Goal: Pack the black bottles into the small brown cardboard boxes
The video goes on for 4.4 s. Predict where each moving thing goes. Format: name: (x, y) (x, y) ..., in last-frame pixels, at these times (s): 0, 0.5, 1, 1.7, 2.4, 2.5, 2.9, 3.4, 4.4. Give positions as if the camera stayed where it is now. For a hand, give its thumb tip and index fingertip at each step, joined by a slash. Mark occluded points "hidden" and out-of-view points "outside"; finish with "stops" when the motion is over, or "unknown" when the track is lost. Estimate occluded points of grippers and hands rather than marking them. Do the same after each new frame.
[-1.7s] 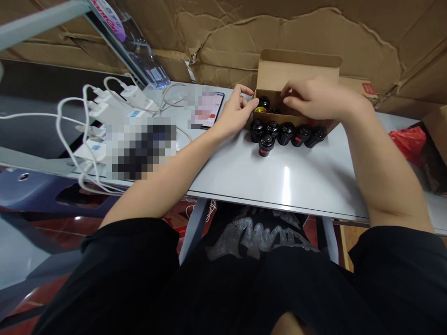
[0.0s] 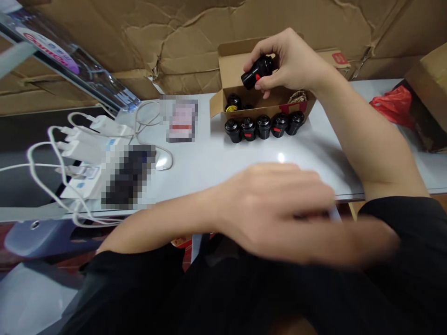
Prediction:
black bottle with red label: (258, 72) (262, 78) (259, 79) (253, 81) (254, 79) (254, 79) (252, 79) (251, 81) (256, 68)
right hand: (261, 90)/(246, 73) (262, 90)/(245, 81) (256, 90)/(245, 86) (250, 103)/(241, 86) (251, 102)/(239, 82) (249, 102)/(238, 82) (243, 97)/(243, 82) (251, 104)/(238, 85) (248, 88)/(234, 56)

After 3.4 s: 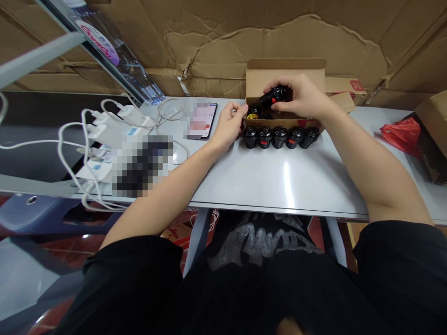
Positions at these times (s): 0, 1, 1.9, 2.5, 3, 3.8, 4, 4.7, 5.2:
black bottle with red label: (275, 97) (281, 87) (271, 107) (267, 109) stops
black bottle with red label: (251, 137) (251, 137) (251, 137) (251, 137) (251, 137) (247, 139) (247, 139) (243, 154) (294, 105)
right hand: (272, 116)/(262, 98) (271, 102)/(263, 73) (271, 116)/(260, 106) (274, 117)/(267, 110) (269, 111)/(267, 108) (244, 147)/(239, 147) (245, 152)/(240, 147) (246, 149)/(241, 153) (289, 119)/(284, 100)

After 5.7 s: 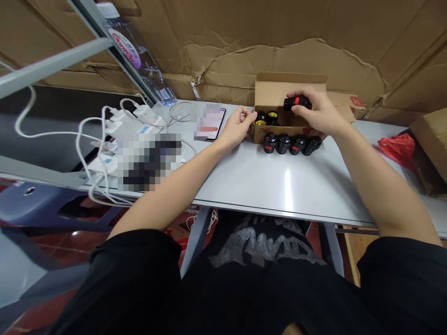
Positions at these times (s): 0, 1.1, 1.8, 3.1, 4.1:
left hand: (262, 106)/(248, 118) (261, 108)/(249, 119) (261, 106)/(249, 119) (147, 163)/(150, 154) (153, 177)/(142, 169)
right hand: (285, 110)/(286, 101) (286, 118)/(284, 112) (285, 118)/(283, 113) (277, 117)/(281, 115) (281, 115)/(279, 112)

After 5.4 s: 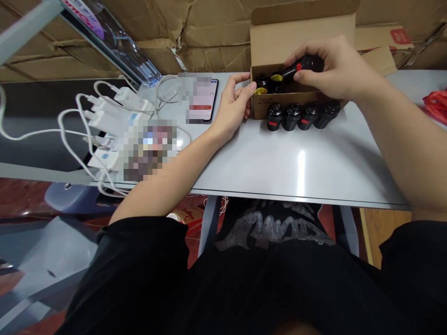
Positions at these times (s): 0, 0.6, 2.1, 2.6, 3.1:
black bottle with red label: (302, 67) (303, 71) (307, 62) (300, 68) (297, 88)
right hand: (295, 78)/(280, 67) (294, 83)/(289, 78) (296, 84)/(291, 65) (297, 87)/(291, 69) (302, 92)/(287, 89)

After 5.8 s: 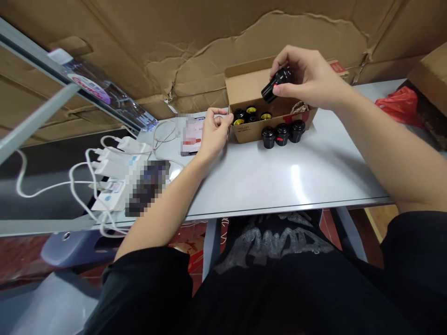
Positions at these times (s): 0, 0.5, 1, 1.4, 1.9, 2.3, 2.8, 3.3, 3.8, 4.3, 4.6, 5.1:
black bottle with red label: (277, 85) (277, 90) (272, 87) (274, 90) (269, 93) (273, 91) (270, 93) (274, 88) (270, 97) (264, 109) stops
left hand: (233, 112)/(225, 116) (231, 111)/(234, 106) (232, 112)/(232, 106) (230, 114)/(232, 105) (228, 115)/(231, 106) (230, 113)/(231, 105) (227, 116)/(231, 106) (228, 113)/(232, 106) (229, 113)/(232, 106) (230, 113)/(232, 106) stops
right hand: (275, 95)/(277, 79) (271, 102)/(275, 87) (265, 102)/(271, 81) (270, 98)/(273, 85) (268, 105)/(267, 88) (265, 102)/(272, 86) (261, 104)/(269, 86) (265, 99)/(272, 82) (263, 106)/(263, 95) (266, 114)/(266, 106) (263, 111)/(266, 108) (259, 142)/(264, 138)

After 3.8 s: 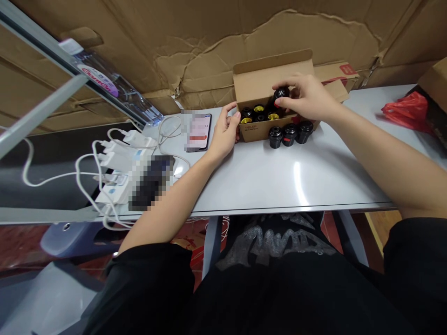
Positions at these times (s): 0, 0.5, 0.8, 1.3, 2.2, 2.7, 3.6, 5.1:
black bottle with red label: (280, 98) (272, 109) stops
black bottle with red label: (275, 137) (275, 137) (275, 137) (275, 137) (262, 157) (282, 95) (295, 75) (289, 85)
right hand: (272, 106)/(271, 95) (274, 114)/(274, 107) (271, 111)/(273, 108) (266, 142)/(271, 138) (262, 159)/(261, 153) (270, 114)/(270, 94) (282, 81)/(295, 79) (280, 95)/(289, 89)

